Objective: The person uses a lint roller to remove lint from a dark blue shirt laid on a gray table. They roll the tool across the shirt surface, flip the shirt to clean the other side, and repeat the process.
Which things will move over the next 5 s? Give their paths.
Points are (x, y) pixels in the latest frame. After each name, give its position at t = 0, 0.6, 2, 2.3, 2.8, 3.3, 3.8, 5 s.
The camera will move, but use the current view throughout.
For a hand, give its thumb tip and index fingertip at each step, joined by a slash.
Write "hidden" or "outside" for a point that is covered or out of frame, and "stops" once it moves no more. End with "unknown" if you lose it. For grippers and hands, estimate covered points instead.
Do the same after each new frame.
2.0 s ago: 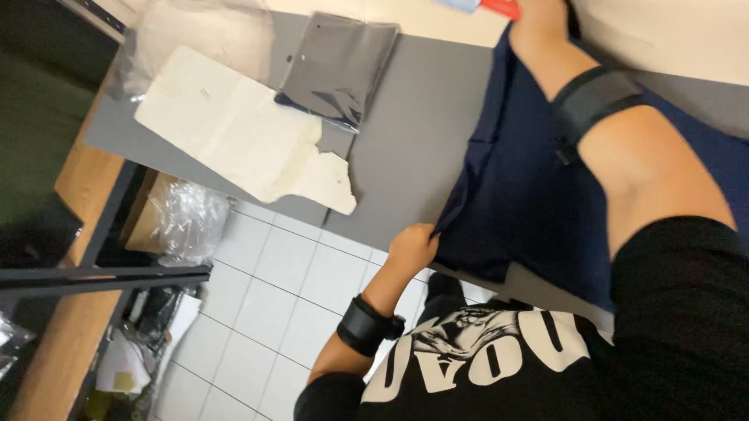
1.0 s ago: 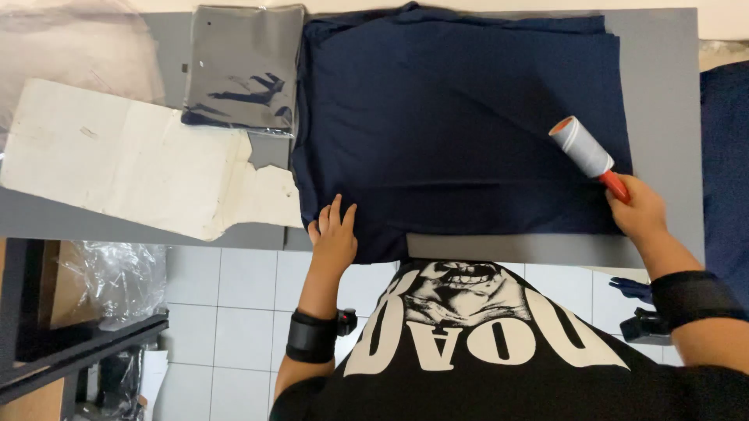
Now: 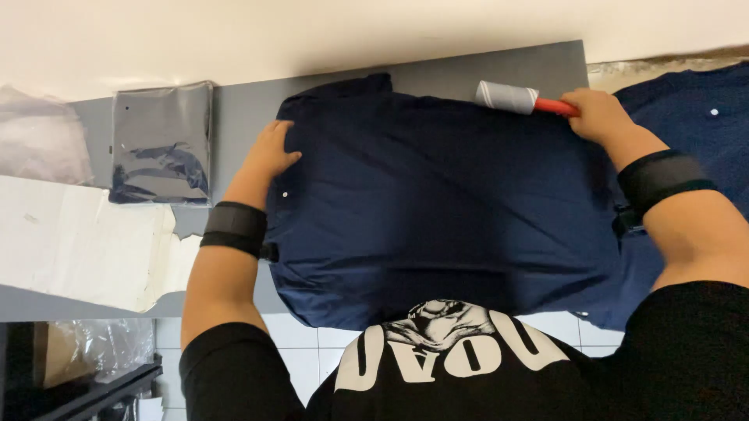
lint roller with red handle: (522, 101) (494, 83) (540, 104) (557, 179) (479, 227) (520, 214) (518, 212) (505, 215)
dark blue T-shirt: (445, 201) (440, 197) (436, 172) (461, 170) (461, 170) (468, 194) (466, 195) (477, 182)
left hand: (298, 157)/(289, 124) (279, 93)/(272, 96) (299, 146)/(273, 106) (338, 192)/(323, 149) (349, 278)/(341, 237) (375, 289)/(377, 287) (380, 289)/(375, 288) (363, 255)/(345, 223)
right hand: (569, 116)/(560, 102) (535, 96)/(529, 87) (559, 146)/(565, 128) (562, 216)/(576, 195) (495, 258)/(495, 241) (523, 246)/(529, 239) (520, 243)/(526, 236) (506, 246)/(518, 241)

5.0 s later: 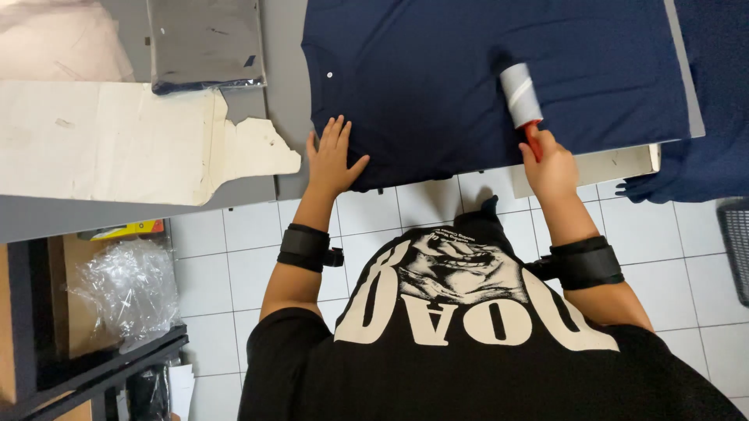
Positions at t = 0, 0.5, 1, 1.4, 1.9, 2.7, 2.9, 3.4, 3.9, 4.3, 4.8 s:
lint roller with red handle: (524, 108) (698, 91) (565, 96) (488, 109) (479, 102) (438, 121) (528, 65) (625, 71) (573, 132) (607, 108) (713, 127)
left hand: (366, 159)/(346, 123) (380, 175)/(350, 120) (374, 160)/(344, 120) (374, 168)/(339, 123) (374, 167)/(335, 119) (373, 170)/(332, 121) stops
right hand: (523, 144)/(538, 138) (669, 124)/(694, 117) (566, 133)/(576, 122) (504, 140)/(513, 132) (486, 134)/(496, 135) (459, 145)/(467, 146) (532, 99)/(541, 105) (623, 114)/(631, 115) (583, 167)/(593, 165) (611, 153)/(619, 153) (682, 161)/(694, 160)

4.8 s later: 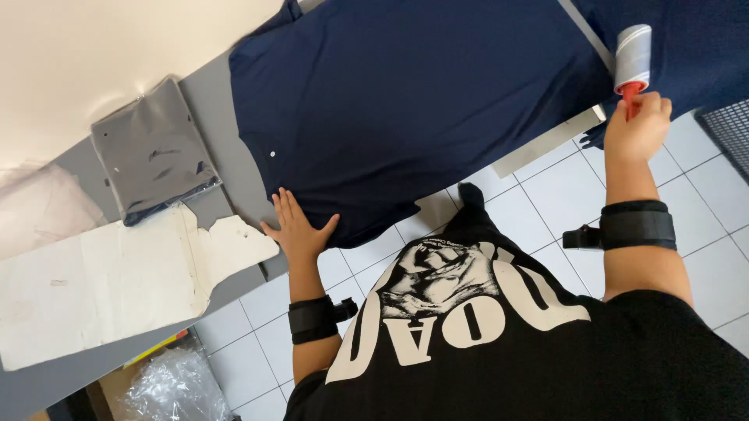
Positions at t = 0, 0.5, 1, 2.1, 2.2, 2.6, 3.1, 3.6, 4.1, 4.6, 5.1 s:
lint roller with red handle: (632, 69) (609, 61) (600, 51) (618, 110) (607, 118) (623, 110) (618, 115) (626, 108) (620, 114) (601, 127) (592, 104)
left hand: (339, 218)/(286, 192) (341, 220)/(295, 195) (348, 232)/(303, 207) (356, 240)/(310, 213) (357, 241)/(311, 213) (358, 243)/(312, 217) (355, 245)/(310, 219) (356, 246)/(310, 220) (356, 248)/(311, 220) (358, 244)/(310, 218) (358, 235)/(310, 211)
right hand: (618, 109)/(628, 105) (602, 104)/(626, 90) (609, 88)/(624, 74) (629, 144)/(637, 142) (627, 147)/(635, 143) (634, 144)/(643, 140) (639, 141)/(651, 135) (643, 141)/(653, 133) (636, 148)/(649, 135) (630, 149)/(637, 135) (610, 141)/(616, 129)

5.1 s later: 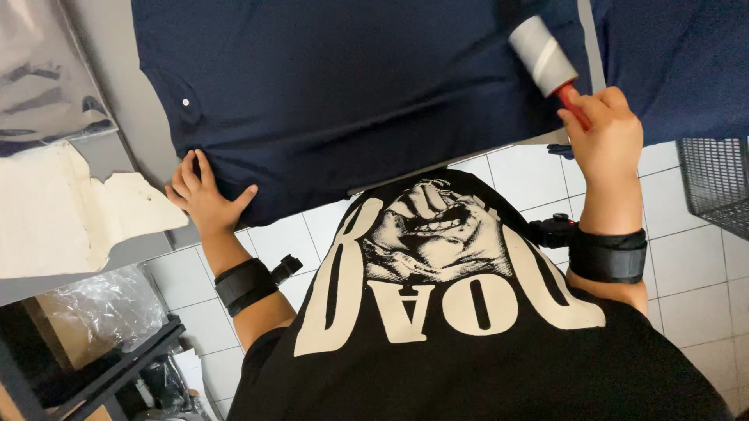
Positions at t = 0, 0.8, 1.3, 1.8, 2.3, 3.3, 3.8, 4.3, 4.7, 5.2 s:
lint roller with red handle: (550, 68) (512, 46) (491, 18) outside (450, 22) outside outside outside outside outside
dark blue T-shirt: (357, 72) (357, 72) (357, 72) (357, 72) (357, 72) (357, 72) (357, 72) (357, 72) (357, 72) (377, 19)
left hand: (260, 187)/(200, 151) (272, 168)/(215, 131) (294, 137)/(233, 101) (293, 128)/(232, 91) (290, 132)/(234, 97) (285, 135)/(230, 101) (282, 135)/(226, 101) (282, 136)/(227, 102) (279, 136)/(229, 103) (247, 127)/(235, 120)
right hand: (558, 120)/(568, 106) (522, 98)/(529, 84) (496, 72)/(498, 54) (498, 52)/(498, 35) (473, 63)/(476, 54) (494, 38)/(496, 24) (489, 43)/(492, 25) (529, 22)/outside (624, 10)/outside (608, 30)/(631, 6)

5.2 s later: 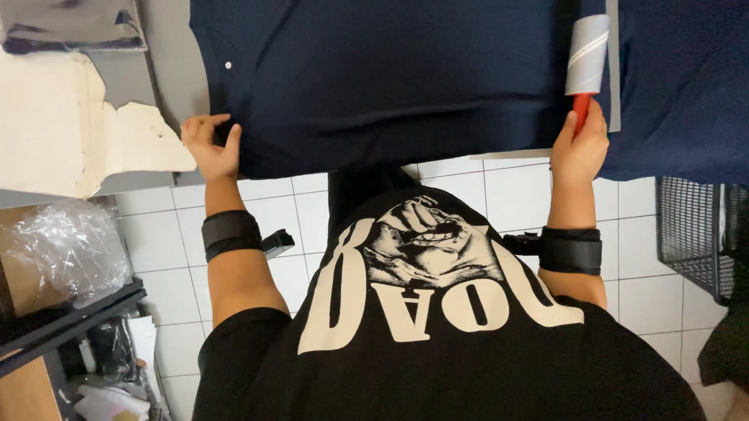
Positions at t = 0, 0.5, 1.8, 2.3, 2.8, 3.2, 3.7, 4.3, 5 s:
lint roller with red handle: (585, 69) (604, 71) (531, 59) (530, 58) (552, 45) (531, 47) (535, 45) (542, 41) (523, 43)
dark blue T-shirt: (392, 61) (400, 74) stops
left hand: (238, 129)/(228, 120) (240, 153)/(231, 112) (236, 124)/(227, 106) stops
right hand: (576, 112)/(594, 97) (582, 116)/(604, 100) (528, 105)/(535, 102) (533, 103)/(540, 97) (549, 94)/(554, 86) (538, 93)/(545, 86) (539, 92)/(546, 85) (543, 88)/(551, 82) (522, 91)/(529, 88)

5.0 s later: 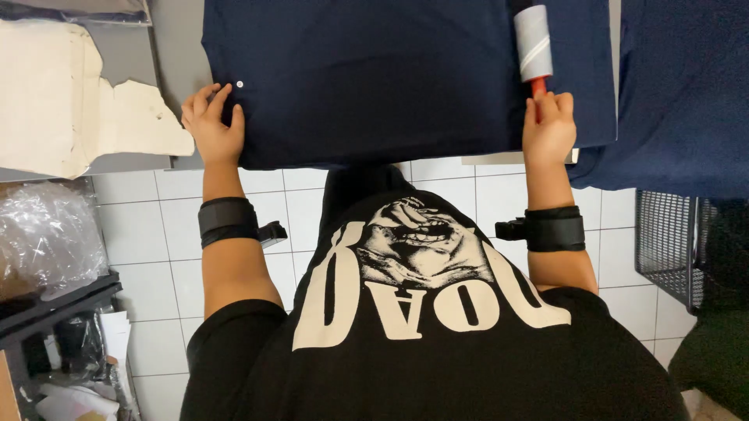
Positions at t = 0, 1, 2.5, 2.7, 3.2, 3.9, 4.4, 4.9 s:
lint roller with red handle: (535, 54) (441, 72) (431, 79) (445, 79) (306, 91) (499, 38) (616, 63) (551, 53)
left hand: (238, 109)/(232, 90) (286, 110)/(267, 82) (283, 112)/(279, 88) (283, 113)/(278, 87) (281, 110)/(273, 82) (269, 120)/(263, 94) (267, 120)/(261, 93) (265, 106)/(256, 79)
right hand: (530, 101)/(537, 98) (450, 116)/(455, 115) (428, 109)/(429, 105) (439, 111)/(440, 107) (329, 131)/(328, 127) (492, 74)/(496, 68) (593, 97)/(602, 95) (539, 103)/(545, 101)

